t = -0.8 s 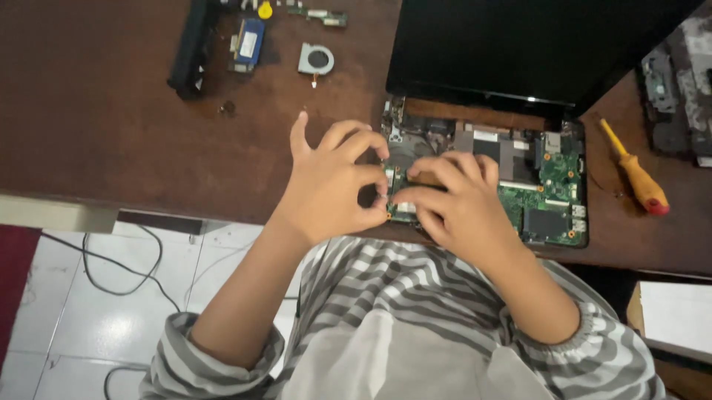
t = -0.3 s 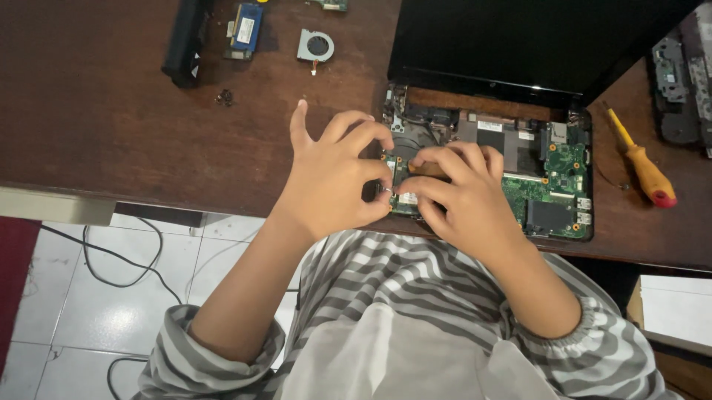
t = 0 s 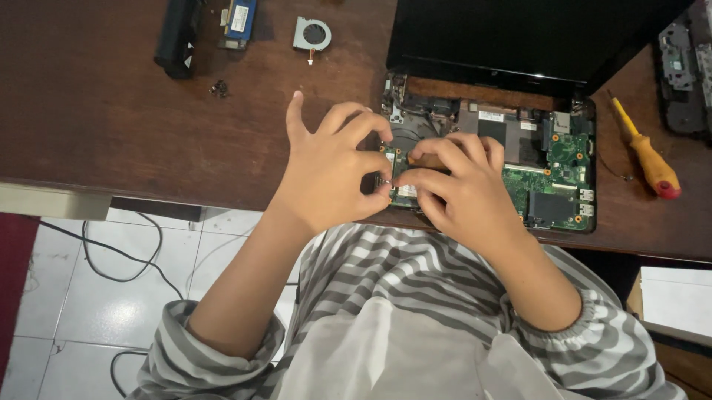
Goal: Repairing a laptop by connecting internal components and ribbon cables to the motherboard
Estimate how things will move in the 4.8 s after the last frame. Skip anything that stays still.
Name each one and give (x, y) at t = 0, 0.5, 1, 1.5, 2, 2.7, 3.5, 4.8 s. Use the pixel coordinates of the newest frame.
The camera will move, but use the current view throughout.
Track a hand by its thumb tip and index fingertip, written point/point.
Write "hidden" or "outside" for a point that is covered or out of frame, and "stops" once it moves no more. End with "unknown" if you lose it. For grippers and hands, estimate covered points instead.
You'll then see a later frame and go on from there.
left hand: (389, 182)/(382, 185) (387, 186)/(384, 184) (363, 189)/(371, 186) (364, 197)/(375, 188) (377, 192)/(381, 177) (400, 210)/(382, 189) (386, 196)/(387, 168) (408, 201)/(385, 188)
right hand: (422, 180)/(400, 186) (422, 180)/(398, 186) (423, 179)/(396, 184) (424, 180)/(396, 185) (419, 185)/(397, 186) (666, 195)/(675, 181) (669, 206)/(683, 180) (539, 230)/(573, 204)

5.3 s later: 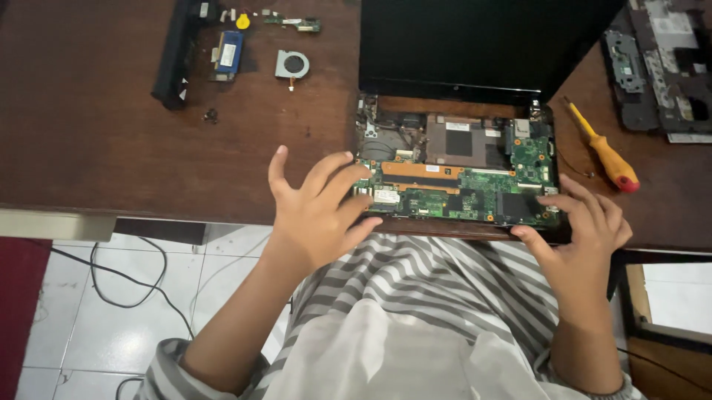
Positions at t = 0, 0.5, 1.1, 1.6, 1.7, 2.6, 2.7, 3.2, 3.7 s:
small silver cooling fan: (293, 64) (293, 64) (293, 64) (293, 64) (293, 64) (295, 74) (296, 76) (307, 74) (359, 124)
thin black antenna wires: (378, 148) (378, 148) (378, 148) (378, 148) hidden hidden hidden (409, 146) (413, 144)
left hand: (380, 211)/(359, 206) (378, 210)/(356, 218) (447, 256)/(426, 184) (433, 236)/(425, 184) (383, 181)/(393, 151) (292, 93)/(302, 67) (292, 93)/(300, 67) (301, 92)/(302, 65) (350, 146)/(349, 126)
right hand: (511, 229)/(540, 206) (511, 229)/(531, 227) (445, 240)/(464, 188) (439, 234)/(449, 188) (437, 235)/(448, 190) (386, 163)/(371, 143) (380, 165)/(364, 143) (412, 151)/(401, 150) (415, 152)/(411, 149)

